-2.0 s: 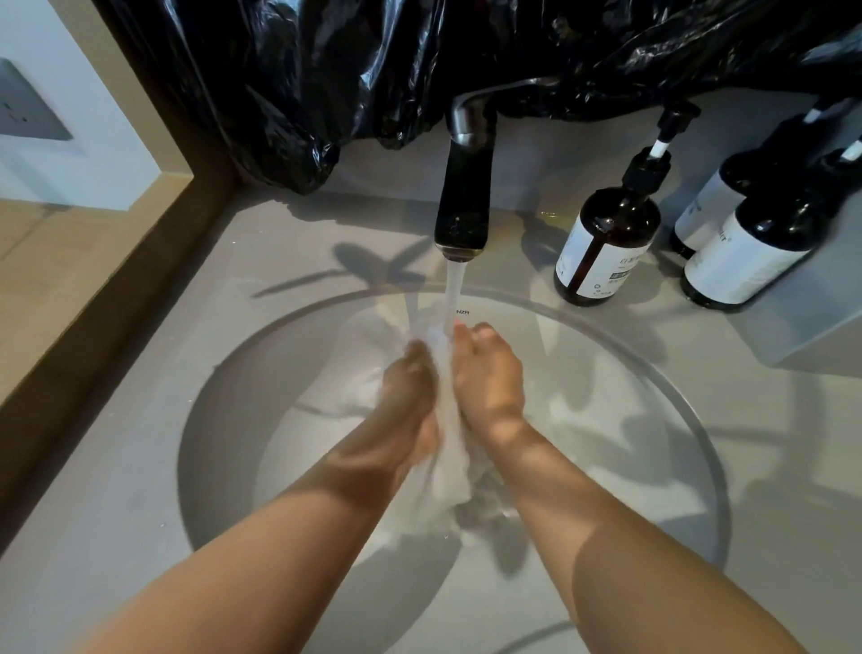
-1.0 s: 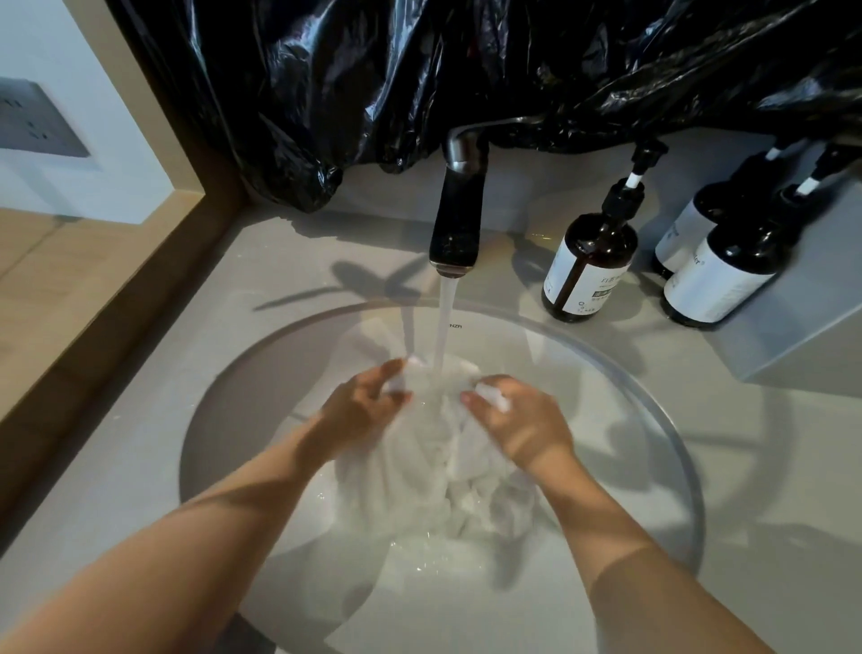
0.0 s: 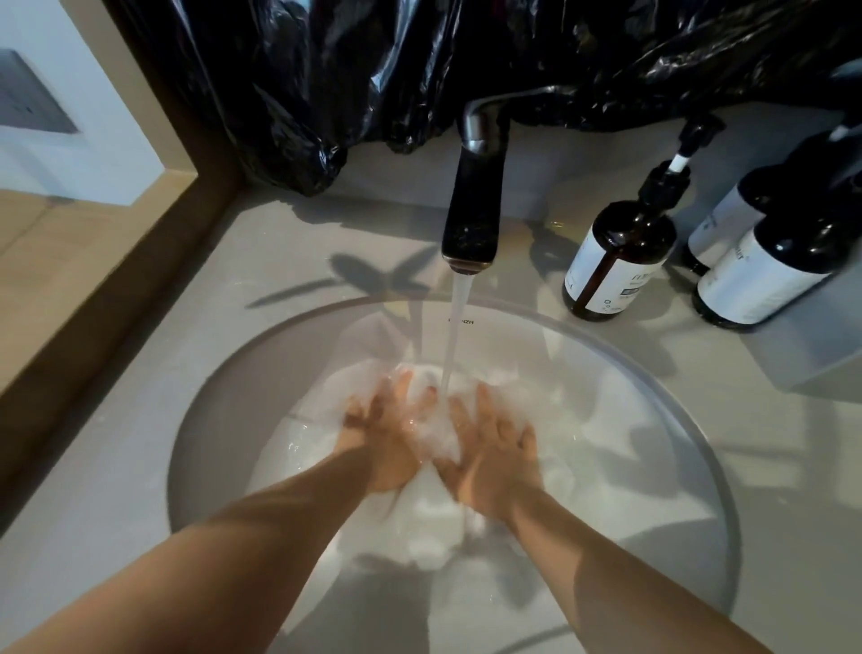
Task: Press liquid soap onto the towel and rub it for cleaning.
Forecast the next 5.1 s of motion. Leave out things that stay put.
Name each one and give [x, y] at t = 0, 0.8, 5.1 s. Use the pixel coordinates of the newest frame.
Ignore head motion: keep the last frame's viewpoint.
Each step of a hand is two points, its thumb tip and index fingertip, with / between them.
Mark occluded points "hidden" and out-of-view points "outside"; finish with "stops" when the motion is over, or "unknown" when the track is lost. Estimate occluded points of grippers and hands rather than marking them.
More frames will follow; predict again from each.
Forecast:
left hand: [429, 437]/[428, 385] [411, 474]/[420, 406] [428, 364]/[424, 380]
right hand: [435, 452]/[453, 391] [434, 507]/[455, 433] [459, 375]/[462, 382]

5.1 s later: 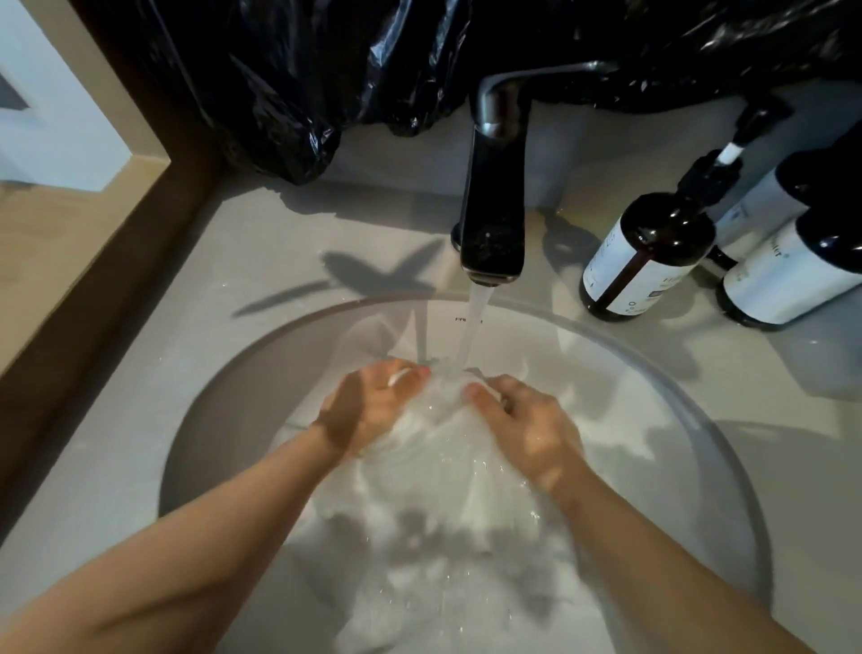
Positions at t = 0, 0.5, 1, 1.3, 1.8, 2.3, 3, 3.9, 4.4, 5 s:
metal faucet lever handle: [547, 71] [547, 71] [547, 71] [547, 71] [547, 71] [547, 71] [547, 71] [547, 71] [547, 71] [553, 95]
left hand: [436, 369]/[429, 383] [443, 490]/[448, 405] [433, 406]/[426, 391] [444, 379]/[440, 386] [417, 511]/[440, 414] [431, 447]/[434, 426] [447, 463]/[433, 394] [417, 363]/[396, 400] [449, 390]/[441, 407] [438, 390]/[420, 403]
right hand: [468, 380]/[470, 383] [442, 508]/[479, 417] [467, 424]/[482, 413] [497, 364]/[503, 424] [442, 515]/[466, 418] [481, 406]/[491, 406] [439, 473]/[470, 412] [483, 420]/[481, 404] [519, 339]/[512, 346] [607, 121]/[597, 195]

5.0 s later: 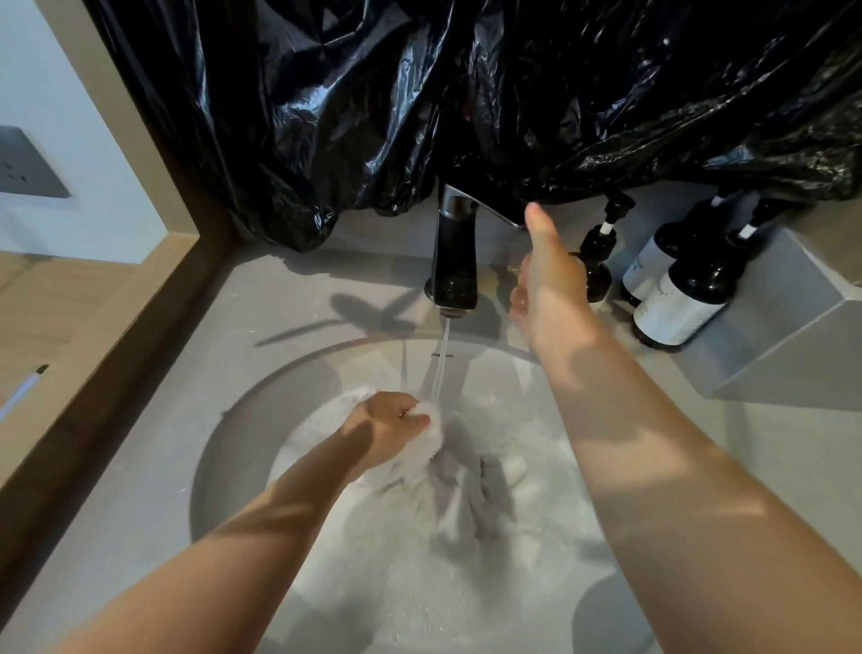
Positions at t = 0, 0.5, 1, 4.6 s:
white towel: [431, 479] [423, 479] [441, 448] [437, 487]
left hand: [421, 413]/[406, 423] [442, 398]/[446, 414] [424, 335]/[439, 357] [430, 450]/[424, 426]
right hand: [525, 210]/[524, 257] [453, 453]/[476, 451] [489, 375]/[522, 375] [459, 424]/[449, 426]

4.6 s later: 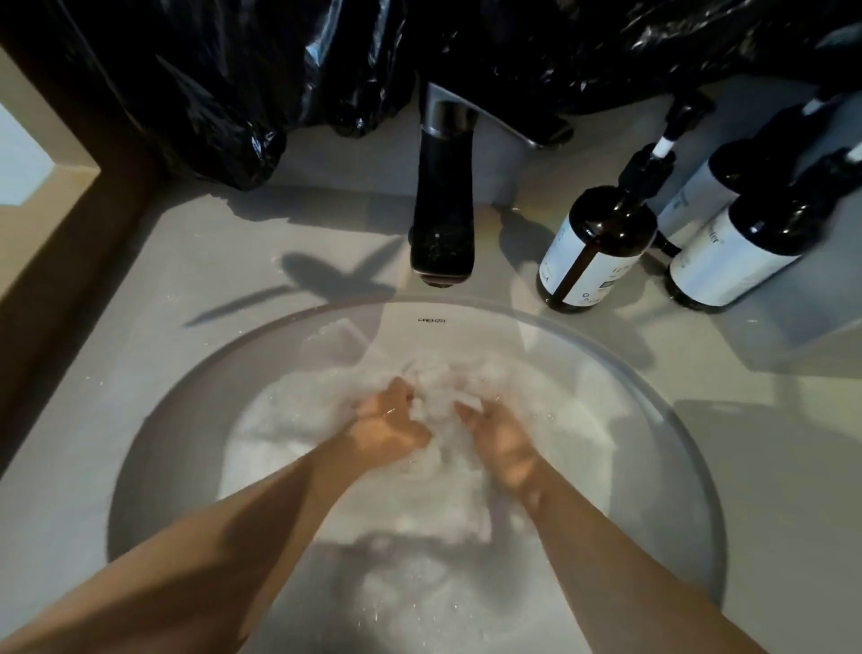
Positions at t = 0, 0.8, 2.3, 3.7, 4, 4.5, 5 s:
white towel: [428, 465] [454, 489] [459, 499] [450, 546] [458, 535] [438, 475] [425, 464]
left hand: [420, 424]/[414, 395] [476, 451]/[489, 394] [424, 413]/[460, 319] [446, 429]/[428, 401] [386, 403]/[395, 410] [419, 420]/[421, 405] [445, 411]/[417, 353]
right hand: [453, 395]/[442, 397] [467, 505]/[485, 402] [584, 416]/[574, 401] [620, 477]/[627, 457] [572, 489]/[594, 484] [527, 416]/[554, 427] [475, 423]/[487, 389]

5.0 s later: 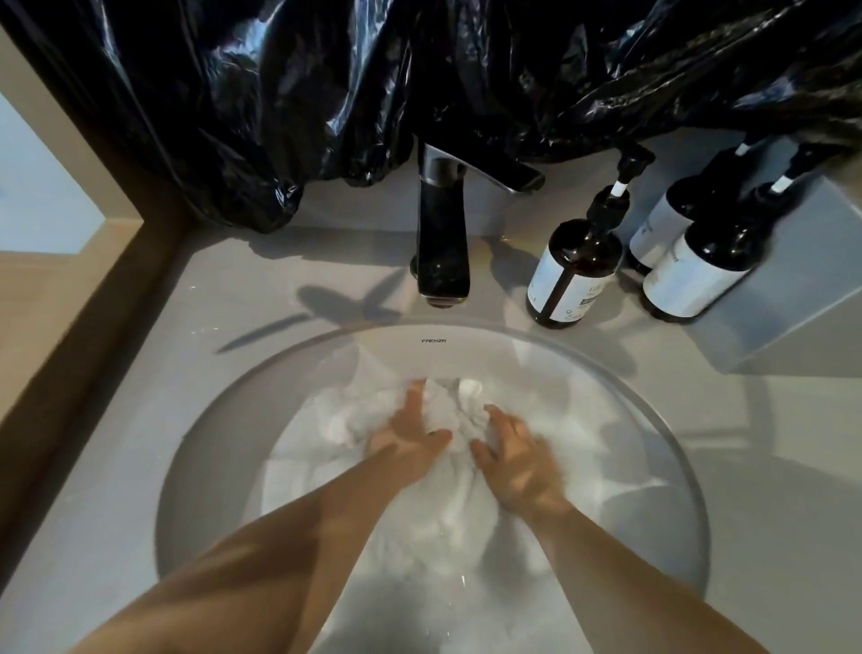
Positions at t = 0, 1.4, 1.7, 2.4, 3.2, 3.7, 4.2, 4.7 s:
white towel: [431, 479] [416, 486] [414, 496] [400, 493] [415, 491] [422, 486] [416, 492] [431, 492]
left hand: [447, 428]/[419, 376] [405, 386]/[445, 410] [429, 426]/[440, 431] [421, 410]/[446, 422] [438, 392]/[459, 405] [459, 400]/[433, 392] [480, 385]/[475, 396] [431, 418]/[390, 383]
right hand: [475, 438]/[485, 407] [438, 417]/[447, 406] [431, 409]/[437, 405] [407, 432]/[416, 422] [464, 404]/[469, 407] [472, 430]/[479, 427] [412, 414]/[420, 418] [524, 419]/[540, 426]

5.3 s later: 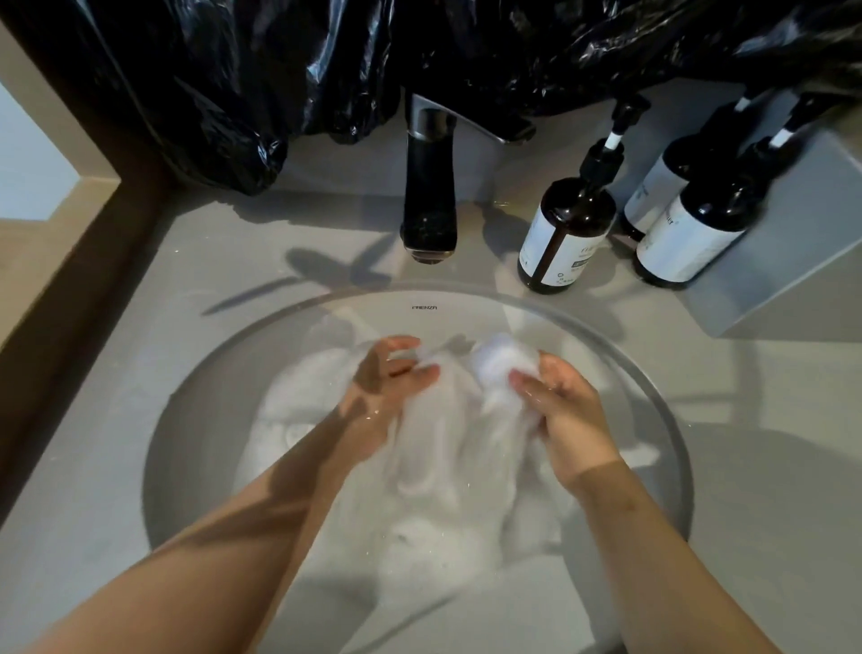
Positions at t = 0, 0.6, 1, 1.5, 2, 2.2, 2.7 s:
white towel: [431, 445] [419, 442] [419, 457] [434, 446] [420, 443] [410, 450] [432, 456]
left hand: [435, 370]/[420, 350] [403, 368]/[407, 342] [441, 350]/[467, 367] [447, 362]/[474, 371] [446, 410]/[414, 388] [407, 363]/[436, 378] [466, 361]/[486, 375]
right hand: [501, 371]/[512, 357] [468, 380]/[469, 389] [437, 361]/[436, 390] [467, 352]/[457, 363] [459, 422]/[468, 404] [413, 381]/[416, 386] [484, 343]/[474, 372]

